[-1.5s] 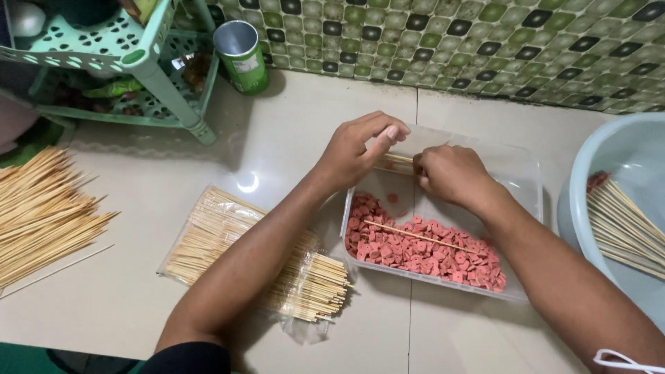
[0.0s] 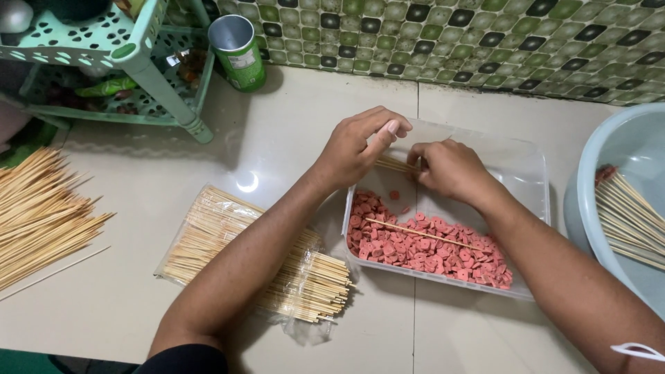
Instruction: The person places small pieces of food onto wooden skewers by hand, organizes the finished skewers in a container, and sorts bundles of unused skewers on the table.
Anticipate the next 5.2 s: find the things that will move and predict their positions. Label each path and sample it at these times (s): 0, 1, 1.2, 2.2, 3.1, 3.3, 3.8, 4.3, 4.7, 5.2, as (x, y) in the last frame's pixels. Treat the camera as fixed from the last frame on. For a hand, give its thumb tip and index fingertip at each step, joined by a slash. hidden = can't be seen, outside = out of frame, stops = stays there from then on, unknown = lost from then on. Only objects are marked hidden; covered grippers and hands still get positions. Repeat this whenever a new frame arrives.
small bunch of skewers tipped with sausage pieces: (398, 165) (397, 167) (403, 158) (470, 181) outside outside outside outside (640, 251) (637, 259)
left hand: (396, 121)/(408, 129) (393, 119)/(408, 123) (385, 111)/(406, 116) (446, 142)/(498, 112) outside outside outside (662, 181)/outside (632, 210)/(619, 228) (615, 252)/(613, 253)
right hand: (424, 177)/(411, 168) (410, 177)/(407, 169) (408, 169)/(405, 162) (490, 192)/(471, 188) outside outside outside outside (644, 265)/(636, 267) (657, 272)/(640, 271)

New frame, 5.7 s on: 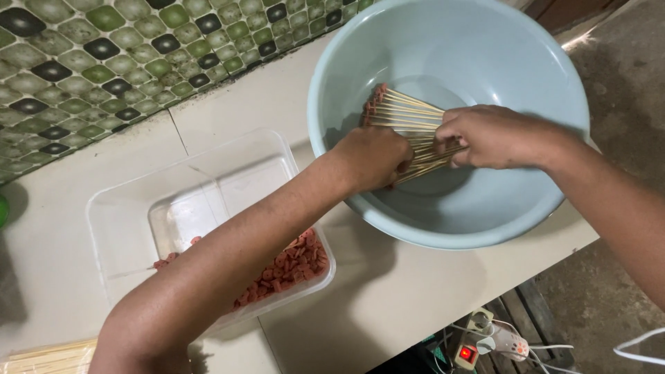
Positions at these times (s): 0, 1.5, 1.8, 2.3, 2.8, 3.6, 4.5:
left hand: (388, 179)/(397, 173) outside outside outside outside outside outside
right hand: (456, 164)/(444, 157) outside outside outside outside outside outside

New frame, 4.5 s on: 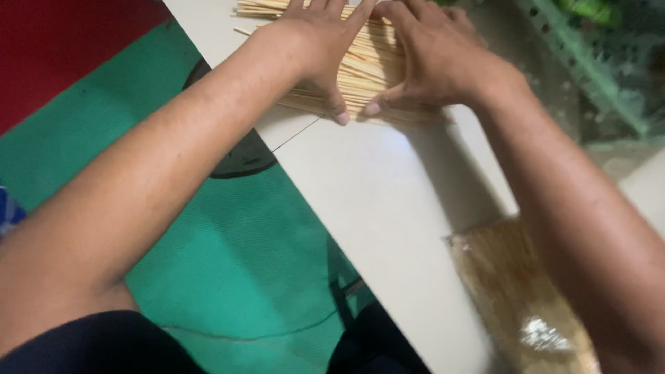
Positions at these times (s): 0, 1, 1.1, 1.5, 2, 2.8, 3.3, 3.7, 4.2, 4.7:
large bundle of loose bamboo skewers: (359, 64) (362, 93) (364, 94) (370, 99) (378, 110) (479, 163) (557, 184) (566, 193) (600, 203) (633, 213)
clear plastic pack of bamboo skewers: (525, 306) (525, 306) (525, 306) (525, 306) (525, 306) (525, 306) (547, 335) (537, 330) (536, 320) (525, 318)
left hand: (339, 129)/outside (346, 124)/(344, 79) (344, 124)/(345, 79) (352, 126)/(359, 80) (363, 136)/(373, 93) (459, 190)/(477, 148) (539, 214)/(573, 170) (545, 223)/(571, 182) (587, 231)/(617, 193) (615, 243)/(647, 203)
right hand: (371, 118)/(367, 12) (385, 112)/(389, 78) (388, 112)/(391, 83) (393, 115)/(395, 85) (407, 126)/(407, 102) (506, 198)/(515, 169) (579, 222)/(588, 196) (602, 231)/(595, 201) (628, 249)/(632, 216) outside

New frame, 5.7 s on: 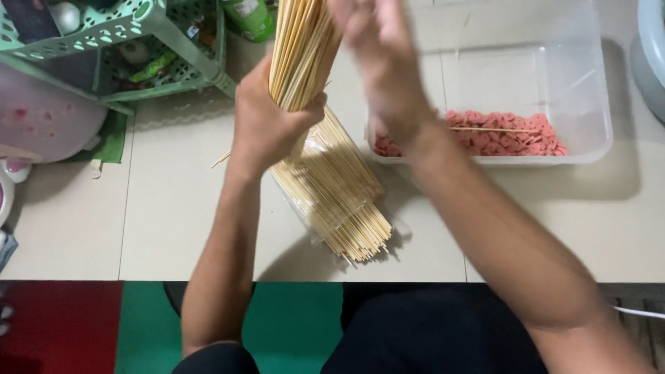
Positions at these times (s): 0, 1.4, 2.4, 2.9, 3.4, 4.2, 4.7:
large bundle of loose bamboo skewers: (298, 68) (279, 124) (277, 148) (285, 141) (397, 135) (544, 190) (519, 203)
left hand: (322, 101)/(303, 72) (315, 141)/(293, 106) (305, 200)/(284, 172) (345, 178)/(308, 129) (418, 201)/(381, 136) (439, 176)/(455, 148) (430, 159)/(435, 141)

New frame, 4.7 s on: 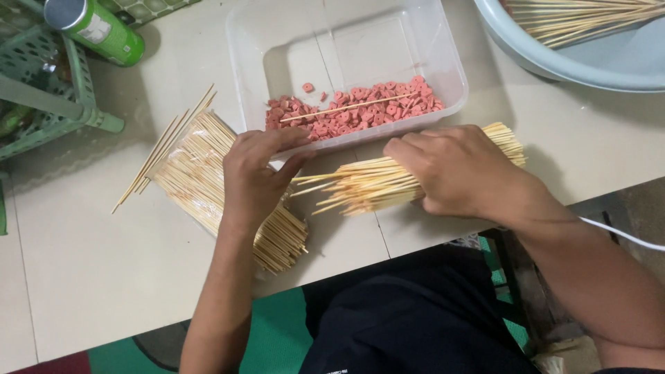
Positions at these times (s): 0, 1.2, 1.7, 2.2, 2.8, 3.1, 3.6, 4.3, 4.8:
large bundle of loose bamboo skewers: (410, 175) (391, 179) (388, 179) (387, 180) (394, 184) (397, 182) (397, 182) (396, 177) (396, 175)
left hand: (314, 153)/(308, 135) (377, 218)/(361, 152) (366, 210)/(363, 150) (368, 215)/(361, 153) (369, 227)/(363, 151) (369, 226)/(363, 154) (372, 226)/(366, 158) (381, 223)/(373, 158) (382, 216)/(373, 155)
right hand: (433, 182)/(401, 162) (399, 202)/(373, 170) (394, 209)/(371, 170) (394, 215)/(370, 174) (424, 182)/(443, 142) (506, 144)/(504, 115) (528, 122)/(503, 98) (508, 139)/(481, 119) (503, 149)/(473, 118)

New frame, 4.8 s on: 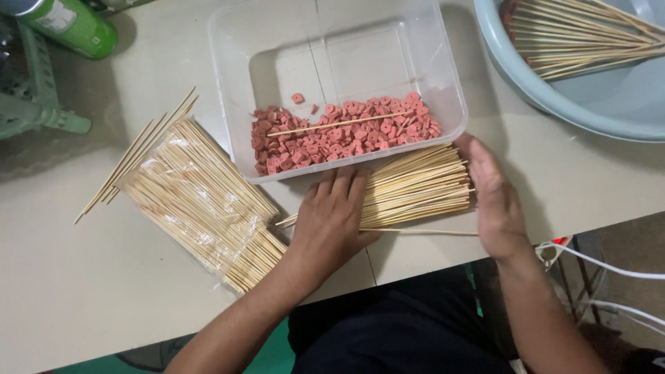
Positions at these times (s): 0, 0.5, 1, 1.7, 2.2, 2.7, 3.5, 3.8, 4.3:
large bundle of loose bamboo skewers: (387, 193) (386, 196) (383, 198) (383, 196) (384, 195) (384, 198) (373, 214) (377, 210) (367, 214)
left hand: (371, 233)/(364, 170) (374, 241)/(367, 177) (375, 240)/(362, 178) (384, 244)/(366, 171) (388, 245)/(372, 162) (379, 248)/(373, 169) (388, 250)/(371, 181) (391, 255)/(376, 179) (327, 230)/(302, 172)
right hand: (498, 177)/(467, 138) (486, 175)/(466, 138) (469, 177)/(451, 143) (464, 180)/(444, 148) (480, 179)/(463, 149) (475, 184)/(458, 151) (458, 202)/(443, 171) (442, 207)/(425, 178) (339, 192)/(331, 175)

